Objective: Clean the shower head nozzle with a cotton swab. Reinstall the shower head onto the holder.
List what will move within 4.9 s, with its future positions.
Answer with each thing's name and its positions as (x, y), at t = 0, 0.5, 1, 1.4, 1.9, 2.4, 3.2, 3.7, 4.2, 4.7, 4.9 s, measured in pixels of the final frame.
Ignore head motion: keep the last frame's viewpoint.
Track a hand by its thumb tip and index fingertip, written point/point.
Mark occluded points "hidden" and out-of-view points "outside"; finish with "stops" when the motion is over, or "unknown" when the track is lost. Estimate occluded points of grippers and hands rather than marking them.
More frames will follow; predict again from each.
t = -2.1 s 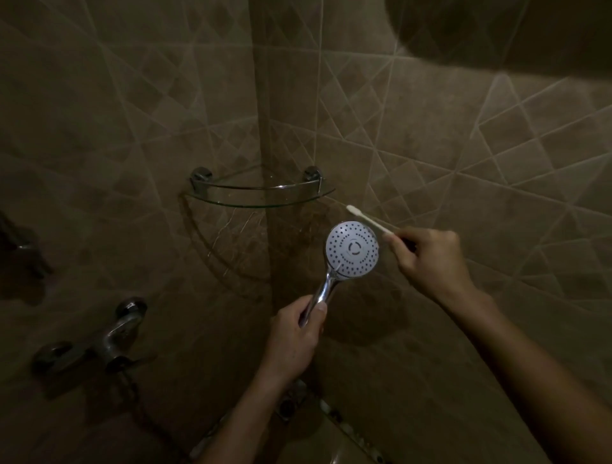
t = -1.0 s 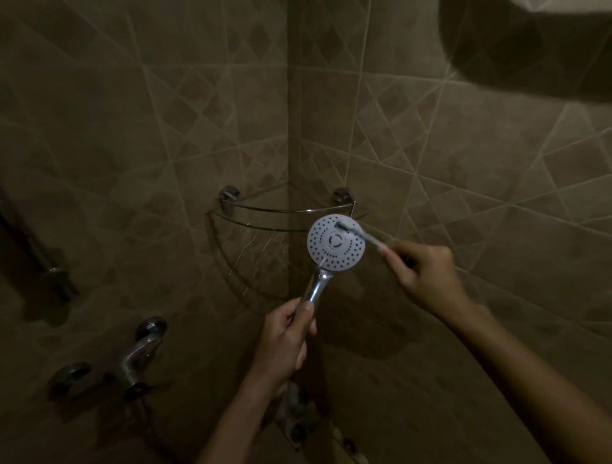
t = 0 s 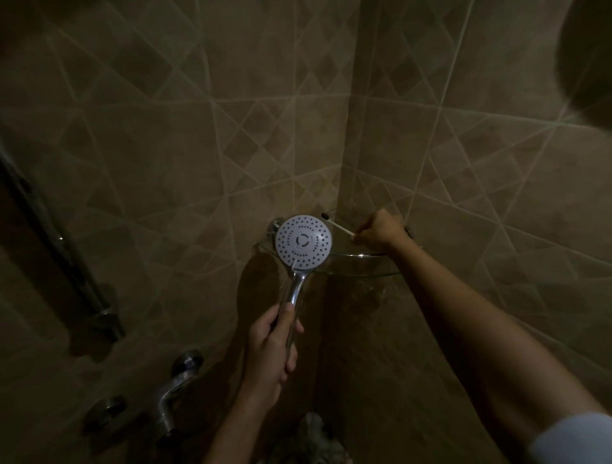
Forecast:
chrome handheld shower head: (302, 255) (307, 258) (320, 270) (381, 300) (417, 368) (404, 458) outside outside (364, 437) (382, 394) (382, 398)
left hand: (289, 303)/(301, 328) (295, 306)/(307, 331) (307, 322)/(319, 349) (365, 357)/(377, 388) (409, 426)/(422, 438) outside outside outside outside (284, 460)/outside (235, 454)/outside
right hand: (353, 238)/(356, 235) (354, 240)/(355, 236) (366, 230)/(366, 223) (398, 314)/(386, 322) (406, 406)/(408, 418) outside outside outside outside (376, 434)/(370, 435) (373, 439)/(364, 437)

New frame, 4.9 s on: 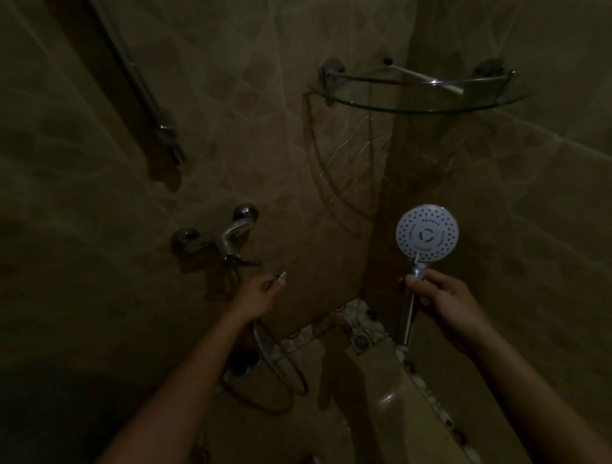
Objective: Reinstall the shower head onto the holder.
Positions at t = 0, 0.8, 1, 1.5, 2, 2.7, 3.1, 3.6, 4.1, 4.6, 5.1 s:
chrome handheld shower head: (425, 247) (439, 289) (438, 295) (431, 316) (436, 320) (429, 307) (424, 305) (423, 309) (425, 311) (423, 312) (420, 309)
metal shower hose: (287, 381) (284, 344) (292, 353) (290, 350) (304, 333) (300, 342) (306, 333) (301, 337) stops
left hand: (282, 280)/(281, 292) (280, 280)/(282, 281) (324, 289)/(322, 303) (401, 323)/(387, 340) (409, 324)/(393, 333) (414, 310)/(402, 318) (416, 311)/(405, 320) (416, 313)/(405, 325) (415, 321)/(403, 331) stops
right hand: (408, 279)/(399, 278) (419, 319)/(412, 324) (424, 322)/(416, 328) (424, 330)/(418, 337) (429, 333)/(424, 333) (425, 319)/(418, 322) (421, 315)/(412, 322) (420, 324)/(412, 326) (420, 325)/(413, 327) (417, 327)/(411, 329) (415, 320)/(406, 326)

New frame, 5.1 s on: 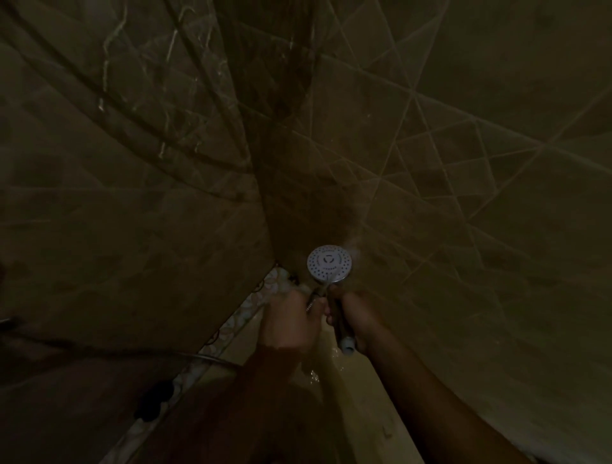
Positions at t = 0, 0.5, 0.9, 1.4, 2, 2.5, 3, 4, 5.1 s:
chrome handheld shower head: (331, 273) (317, 269) (309, 270) (300, 260) (268, 241) (275, 213) (296, 88) hidden hidden
metal shower hose: (199, 357) (178, 353) (170, 363) (148, 360) (67, 432) (54, 437) (56, 457) outside hidden
left hand: (321, 294)/(314, 314) (301, 290)/(290, 307) (298, 285)/(294, 302) (268, 293)/(261, 313) (87, 286)/(78, 324) (90, 284)/(76, 316) (167, 274)/(165, 288) unknown
right hand: (329, 288)/(321, 301) (319, 285)/(309, 303) (310, 290)/(302, 305) (301, 277)/(292, 293) (277, 268)/(262, 287) (287, 241)/(284, 270) (326, 147)/(331, 142) unknown

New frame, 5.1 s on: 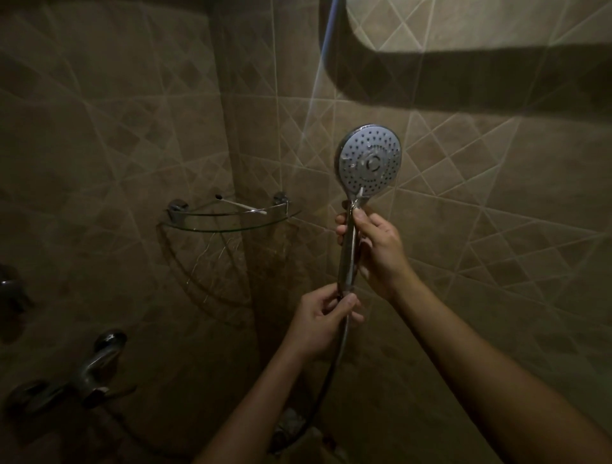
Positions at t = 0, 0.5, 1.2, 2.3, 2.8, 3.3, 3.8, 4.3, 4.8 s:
chrome handheld shower head: (364, 178) (351, 186) (342, 186) (357, 190) (352, 192) (344, 200) (348, 199) (356, 200) (348, 203)
metal shower hose: (308, 421) (305, 416) (305, 413) (300, 430) (299, 433) (300, 437) (309, 449) stops
left hand: (351, 297)/(357, 297) (349, 301)/(355, 299) (346, 297)/(350, 293) (342, 310)/(345, 297) (339, 314)/(340, 311) (341, 323)/(342, 315) (346, 326)/(352, 314) (339, 324)/(344, 310) (341, 325)/(342, 317)
right hand: (353, 213)/(345, 215) (341, 227)/(339, 220) (344, 242)/(337, 224) (343, 253)/(336, 229) (344, 255)/(336, 229) (339, 265)/(334, 228) (336, 268)/(342, 240) (332, 272)/(331, 250) (341, 280)/(329, 245)

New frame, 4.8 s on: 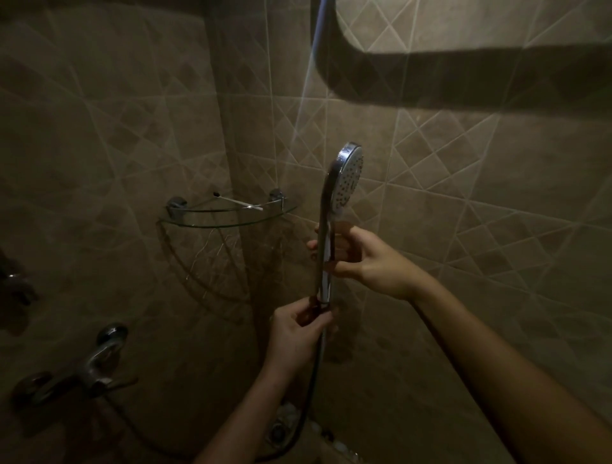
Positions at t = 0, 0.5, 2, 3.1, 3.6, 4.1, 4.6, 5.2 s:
left hand: (333, 312)/(334, 305) (333, 309)/(335, 307) (334, 317)/(339, 308) (343, 320)/(343, 311) (343, 315)/(347, 309) (336, 312)/(342, 306) (330, 314)/(330, 311) (332, 313)/(337, 308)
right hand: (332, 268)/(321, 236) (324, 258)/(324, 231) (332, 266)/(322, 244) (328, 263)/(328, 236) (327, 257)/(333, 245) (329, 262)/(321, 241) (327, 268)/(324, 243) (319, 261)/(322, 248)

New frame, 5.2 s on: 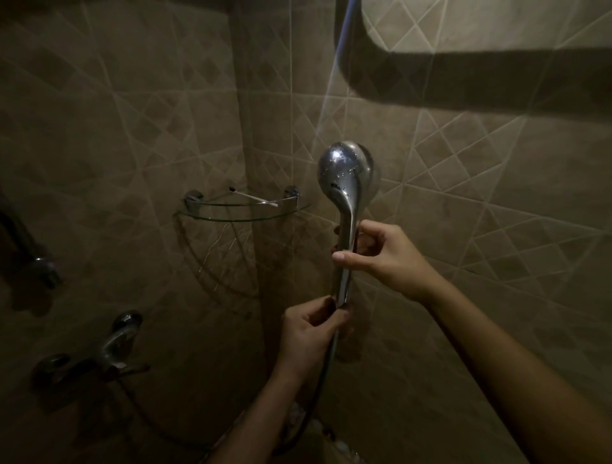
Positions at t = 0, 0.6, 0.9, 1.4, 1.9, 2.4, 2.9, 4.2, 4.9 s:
chrome handheld shower head: (348, 191) (382, 201) (364, 206) (330, 220) (270, 238) (242, 284) (252, 307) (258, 306) (257, 299)
metal shower hose: (304, 426) (305, 431) (318, 422) (282, 413) (227, 372) (209, 426) (238, 414) (231, 419) (232, 413)
chrome faucet lever: (129, 370) (129, 370) (129, 370) (129, 370) (129, 370) (129, 370) (128, 369) (117, 374) (129, 367)
left hand: (347, 310)/(352, 305) (378, 323)/(372, 326) (397, 348)/(372, 352) (329, 319)/(318, 315) (269, 328)/(265, 339) (165, 361)/(168, 357) (142, 371)/(144, 359) (139, 374)/(142, 378) (149, 372)/(148, 368)
right hand: (337, 258)/(340, 245) (344, 231)/(364, 254) (333, 241)/(355, 266) (306, 245)/(307, 262) (253, 262)/(256, 276) (235, 302)/(235, 312) (241, 317)/(247, 324) (251, 322)/(258, 328) (252, 316)/(254, 320)

